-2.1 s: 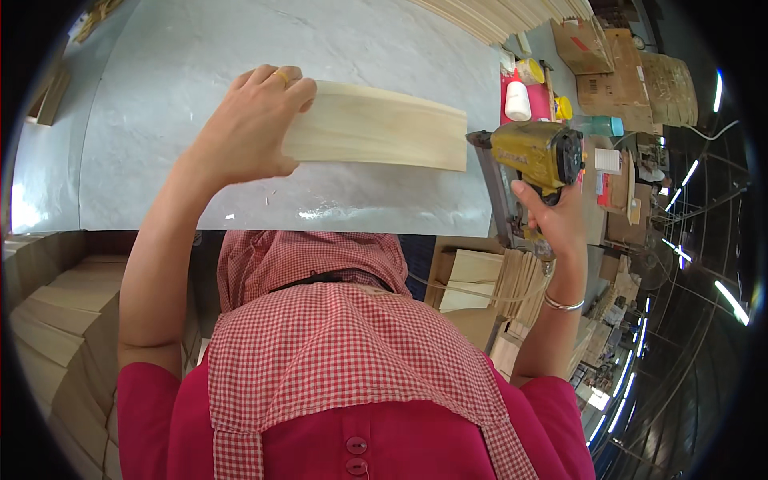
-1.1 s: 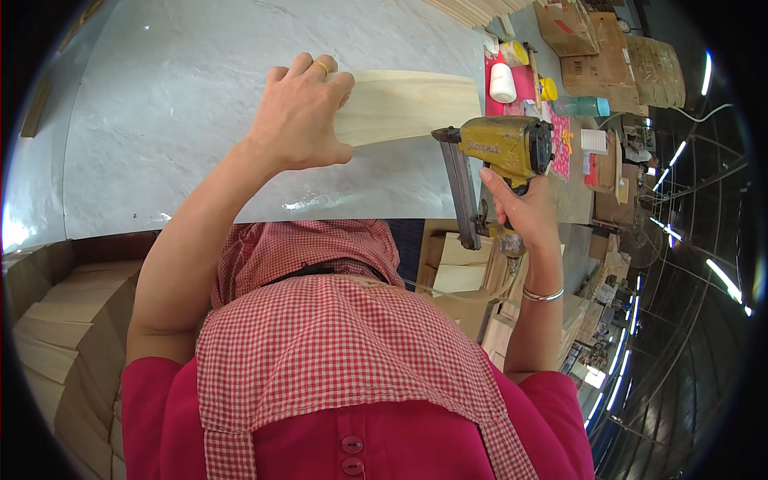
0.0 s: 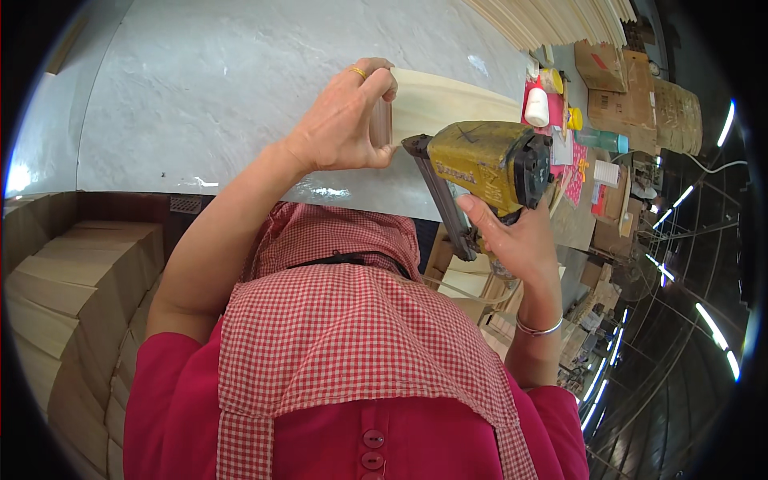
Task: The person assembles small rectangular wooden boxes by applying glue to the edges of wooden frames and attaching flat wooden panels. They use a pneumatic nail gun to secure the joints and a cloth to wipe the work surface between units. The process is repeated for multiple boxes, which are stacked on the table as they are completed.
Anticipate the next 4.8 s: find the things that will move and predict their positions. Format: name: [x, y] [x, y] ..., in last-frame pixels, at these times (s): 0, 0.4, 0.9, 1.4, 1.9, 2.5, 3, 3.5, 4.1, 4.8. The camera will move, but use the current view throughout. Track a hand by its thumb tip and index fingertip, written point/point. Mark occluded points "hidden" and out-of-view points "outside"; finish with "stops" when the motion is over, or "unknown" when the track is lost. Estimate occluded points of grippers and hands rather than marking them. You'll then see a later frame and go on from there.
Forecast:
rectangular wooden box: [438, 110] [416, 96] [420, 111] [423, 110] [460, 112] [445, 112] [452, 114] [394, 43] [235, 43] [254, 49]
yellow pneumatic nail gun: [486, 166] [481, 129] [492, 102] [489, 68] [544, 79] [544, 94] [555, 105] [542, 185] [540, 180] [545, 185]
left hand: [383, 143]/[385, 94] [387, 145]/[382, 88] [386, 132]/[354, 90] [389, 134]/[354, 95] [430, 136]/[423, 93] [443, 146]/[449, 101] [441, 147]/[451, 102] [353, 33]/[364, 48] [308, 162]/[286, 103] [263, 146]/[276, 111]
right hand: [462, 201]/[473, 185] [460, 166]/[471, 151] [476, 140]/[483, 125] [474, 105]/[483, 104] [528, 105]/[534, 111] [527, 117]/[526, 115] [535, 123]/[535, 131] [530, 206]/[547, 194] [534, 172]/[549, 167] [430, 159]/[444, 137]

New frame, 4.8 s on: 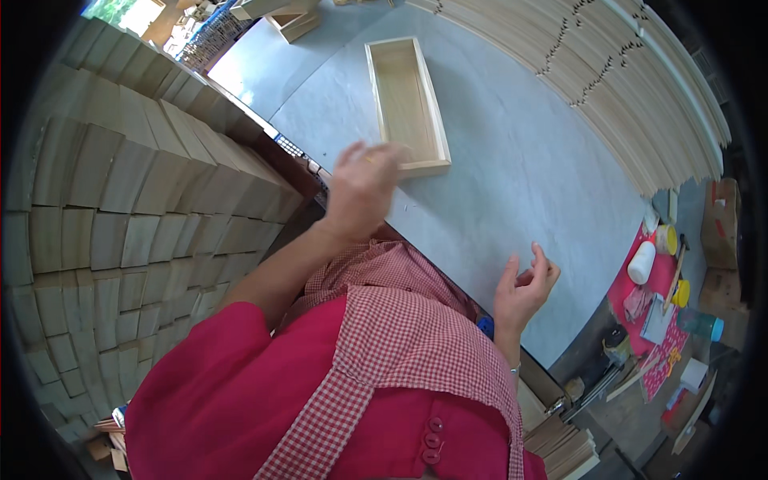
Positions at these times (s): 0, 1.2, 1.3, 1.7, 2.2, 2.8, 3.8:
rectangular wooden box: [408, 106] [409, 99] [411, 99] [407, 99] [446, 133] [442, 125] [460, 137]
yellow pneumatic nail gun: [616, 344] [616, 344] [616, 342] [615, 345] [645, 363] [559, 320] [625, 338]
left hand: [390, 169]/[406, 150] [434, 173]/[448, 129] [430, 174]/[449, 129] [432, 170]/[448, 132] [469, 180]/[484, 119] [477, 180]/[490, 123] [498, 194]/[509, 136]
right hand: [515, 258]/[534, 245] [589, 315]/[604, 310] [603, 354]/[617, 358] [589, 363]/[615, 367] [608, 347]/[613, 352] [509, 312]/[538, 292] [577, 329]/[595, 325]

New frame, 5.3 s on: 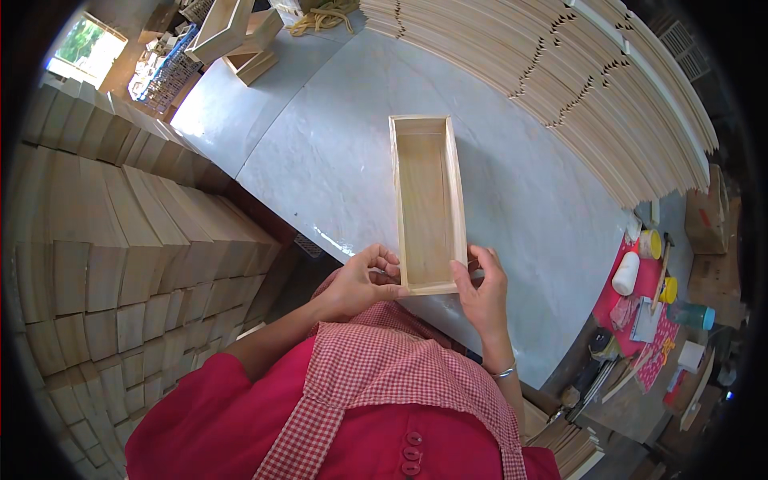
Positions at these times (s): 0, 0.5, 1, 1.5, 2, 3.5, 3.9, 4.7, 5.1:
rectangular wooden box: [427, 204] [421, 202] [441, 173] [476, 189] hidden hidden hidden hidden hidden
left hand: [403, 292]/[397, 264] [406, 258]/[387, 225] [395, 276]/[365, 211] [394, 290]/[367, 233] [90, 397]/[44, 374] unknown
right hand: [453, 264]/[465, 246] [442, 262]/[451, 241] [431, 248]/[434, 228] [430, 251]/[442, 225] [299, 344]/[303, 252] [340, 256]/[346, 214] [707, 189]/[708, 195] [720, 177]/[709, 186] [716, 232]/[704, 233]

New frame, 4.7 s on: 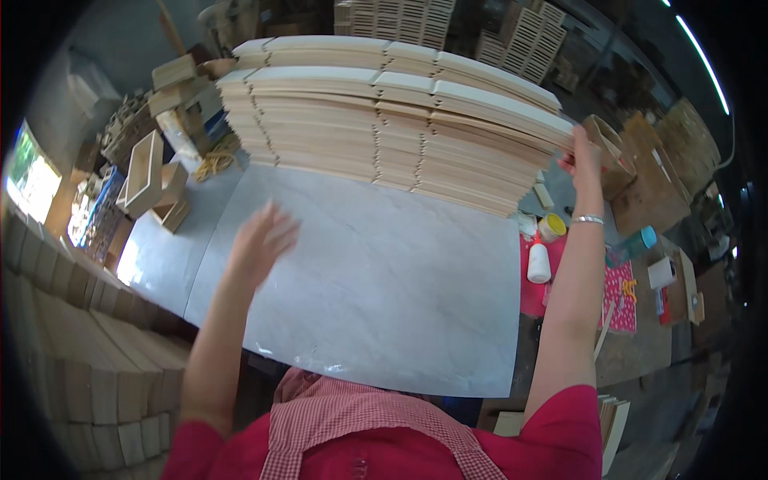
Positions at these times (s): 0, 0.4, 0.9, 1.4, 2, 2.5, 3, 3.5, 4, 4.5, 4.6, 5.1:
long grooved wooden strip: [398, 82] [408, 85] [340, 333] [342, 366] [342, 378] [348, 381] [355, 388] stops
pink wiping cloth: [555, 290] [555, 290] [555, 290] [572, 302] [290, 313] [345, 248] [354, 284] [323, 285] [284, 262] [299, 271] [281, 255] [255, 299]
left hand: [265, 204]/[278, 205] [314, 82]/[317, 97] [253, 324]/[264, 322] [255, 358]/[266, 349] [274, 373]/[282, 358] [282, 384]/[289, 367] [294, 397]/[303, 383] [294, 393]/[304, 380] stops
right hand: [574, 125]/[569, 140] [592, 171]/[584, 181] [521, 347]/[524, 341] [561, 287]/[569, 275] [307, 321]/[287, 313] [343, 258]/[336, 254] [368, 300]/[349, 298] [325, 311]/[305, 307] [293, 281]/[276, 286] [306, 287]/[290, 293] [287, 275]/[274, 282] [271, 310]/[251, 319]

